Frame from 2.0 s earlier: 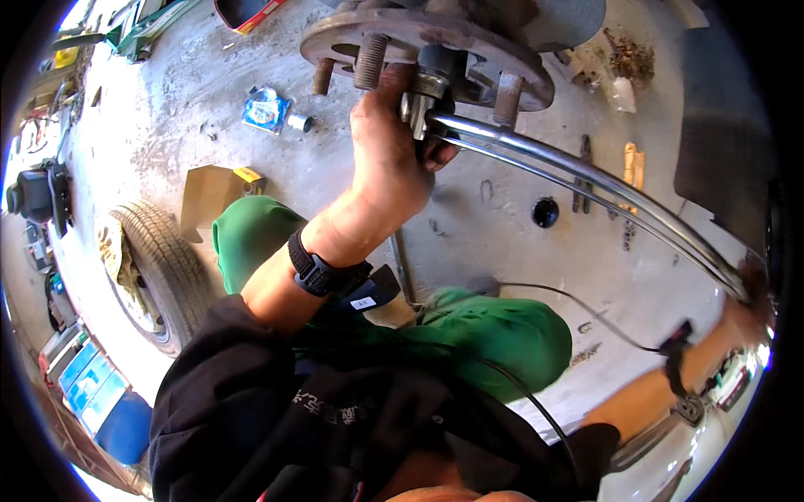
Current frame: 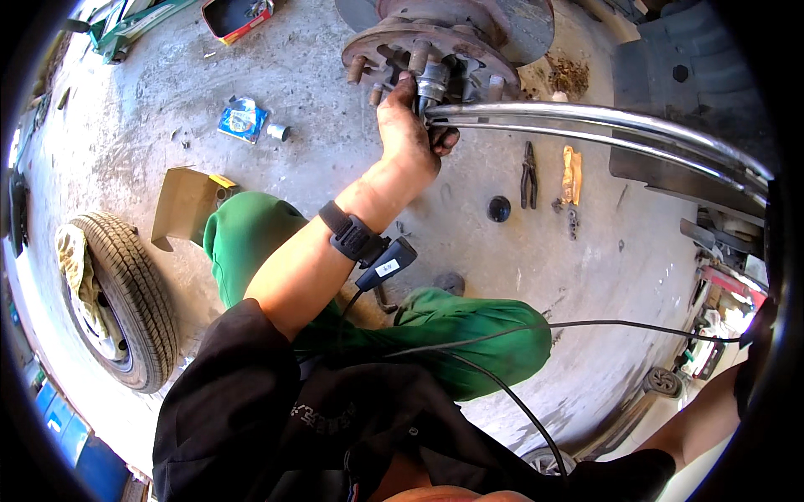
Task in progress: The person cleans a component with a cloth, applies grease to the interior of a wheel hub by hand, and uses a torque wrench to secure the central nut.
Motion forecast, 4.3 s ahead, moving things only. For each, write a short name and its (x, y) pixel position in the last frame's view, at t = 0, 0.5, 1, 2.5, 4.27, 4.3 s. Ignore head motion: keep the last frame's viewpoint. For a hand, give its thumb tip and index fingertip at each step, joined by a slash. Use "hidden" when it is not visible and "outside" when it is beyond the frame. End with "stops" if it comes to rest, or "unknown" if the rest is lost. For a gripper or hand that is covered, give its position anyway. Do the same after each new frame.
long chrome torque wrench with socket: (605, 119) (628, 131) (645, 128) (580, 160) (601, 142) (596, 140)
left hand: (404, 75)/(440, 86) (419, 82)/(454, 82) (402, 78)/(428, 80) (388, 72)/(395, 102) (416, 70)/(422, 89) (412, 71)/(418, 91)

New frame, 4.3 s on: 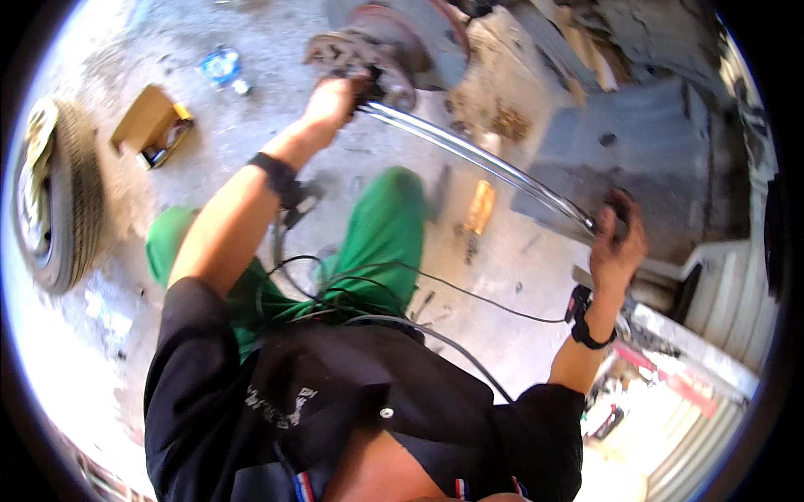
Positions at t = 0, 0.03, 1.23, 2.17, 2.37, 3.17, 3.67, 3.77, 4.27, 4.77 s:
long chrome torque wrench with socket: (484, 159) (480, 157) (455, 170) (422, 166) (421, 168) (435, 162) (435, 176) (442, 175) (502, 135) (502, 137)
left hand: (362, 71)/(362, 87) (359, 72)/(358, 88) (368, 88)/(366, 78) (364, 85)/(358, 75) (358, 87)/(352, 72) (376, 83)/(357, 58) (374, 104)/(356, 111) (367, 96)/(354, 108) (367, 72)/(365, 94) (371, 74)/(374, 93)
right hand: (603, 204)/(612, 192) (598, 204)/(608, 194) (547, 251)/(559, 253) (492, 228)/(501, 232) (491, 229)/(500, 233) (505, 225)/(512, 230) (524, 245)/(531, 250) (538, 250)/(547, 250) (696, 237)/(719, 209) (676, 230)/(698, 195)

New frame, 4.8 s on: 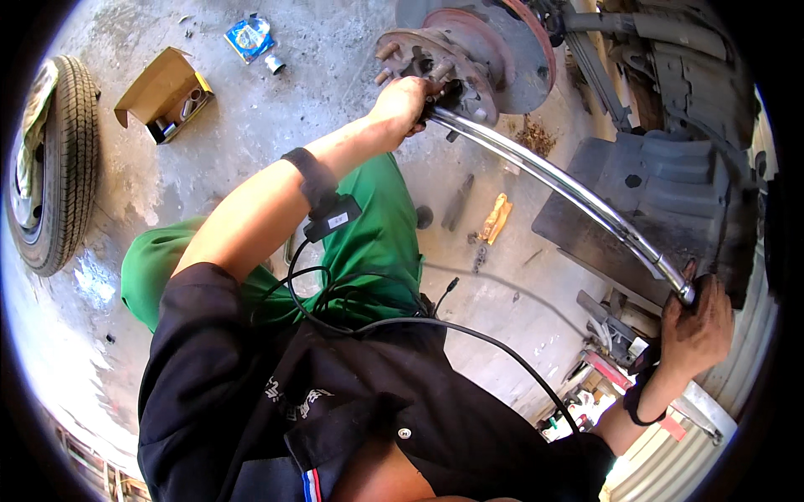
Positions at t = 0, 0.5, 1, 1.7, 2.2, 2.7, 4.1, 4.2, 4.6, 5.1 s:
long chrome torque wrench with socket: (568, 184) (580, 190) (572, 184) (570, 191) (559, 198) (555, 197) (439, 163) (434, 158) (420, 149) (456, 176)
left hand: (433, 80)/(431, 100) (430, 72)/(425, 91) (420, 66)/(411, 91) (430, 70)/(424, 88) (424, 70)/(411, 95) (432, 85)/(421, 111) (434, 103)/(401, 90) (436, 104)/(403, 92) (429, 106)/(396, 87) (446, 96)/(431, 79)
right hand: (689, 292)/(712, 268) (681, 273)/(701, 271) (669, 272)/(684, 273) (662, 278)/(680, 274) (653, 274)/(661, 282) (663, 283)/(685, 277) (459, 201)/(463, 201) (452, 194)/(457, 195) (425, 173)/(433, 174) (501, 242)/(510, 247)

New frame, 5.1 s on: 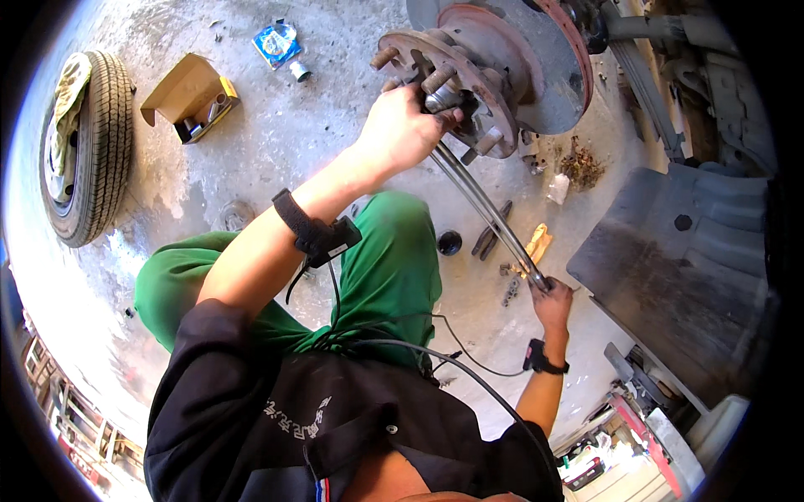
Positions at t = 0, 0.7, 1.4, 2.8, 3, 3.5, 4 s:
long chrome torque wrench with socket: (484, 205) (516, 221) (527, 225) (574, 258) (543, 261) (477, 197) (459, 181)
left hand: (463, 111)/(450, 90) (464, 121)/(449, 111) (453, 116)/(445, 107) (460, 134)/(457, 140) (447, 140)/(444, 143) (430, 114)/(415, 105) (444, 112)/(433, 92)
right hand: (531, 281)/(541, 288) (559, 302)/(564, 311) (587, 327)/(595, 336) unknown

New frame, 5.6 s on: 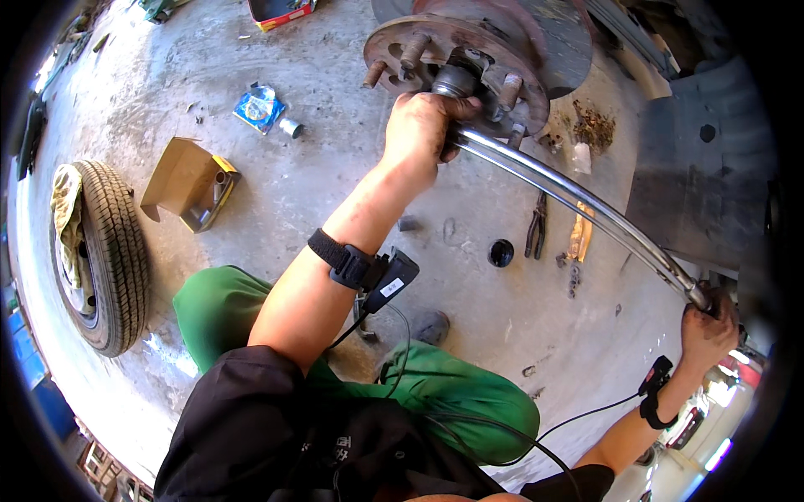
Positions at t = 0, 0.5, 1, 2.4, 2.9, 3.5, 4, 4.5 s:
long chrome torque wrench with socket: (585, 201) (634, 190) (606, 252) (599, 195) (596, 238) (557, 236) (540, 205) (512, 197)
left hand: (470, 100)/(464, 105) (470, 97)/(468, 101) (472, 135)/(466, 146) (462, 97)/(467, 103) (463, 135)/(463, 140) (453, 126)/(447, 134) (467, 107)/(454, 119) (465, 109)/(450, 106)

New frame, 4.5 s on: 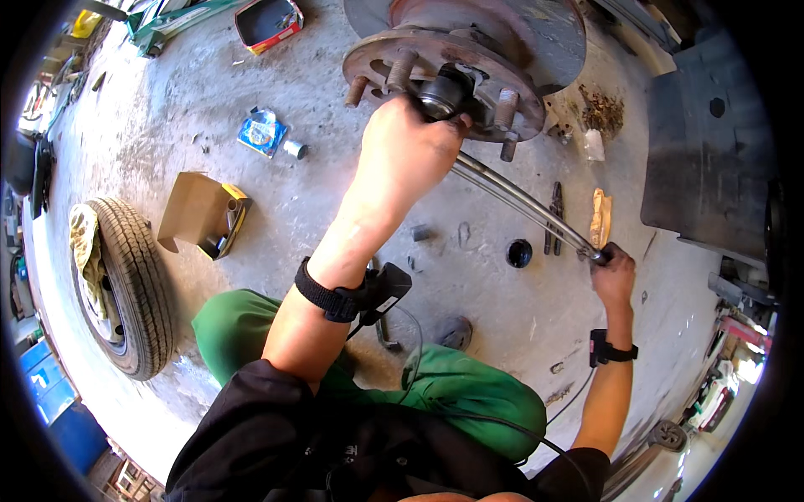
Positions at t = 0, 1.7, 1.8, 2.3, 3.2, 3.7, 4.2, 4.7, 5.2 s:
long chrome torque wrench with socket: (521, 201) (460, 308) (464, 307) (462, 300) stops
rusty wheel hub with brake disc: (460, 53) (460, 53) (460, 53) (460, 53) (452, 40) (458, 49) (459, 48) (441, 85) (441, 85)
left hand: (460, 117)/(445, 115) (409, 264)/(394, 268) (413, 266)/(398, 269) (406, 86)/(382, 126) (364, 83)/(401, 121) (383, 65)/(394, 94) (408, 115)/(417, 153) (470, 205)/(475, 217) (457, 234)/(455, 244)
right hand: (597, 257)/(601, 255) (514, 333)/(520, 336) (514, 333)/(521, 332) (506, 204)/(510, 183) (500, 125)/(514, 153) (478, 146)/(475, 161) (494, 117)/(509, 141) (571, 194)/(583, 192) (510, 268)/(520, 255)

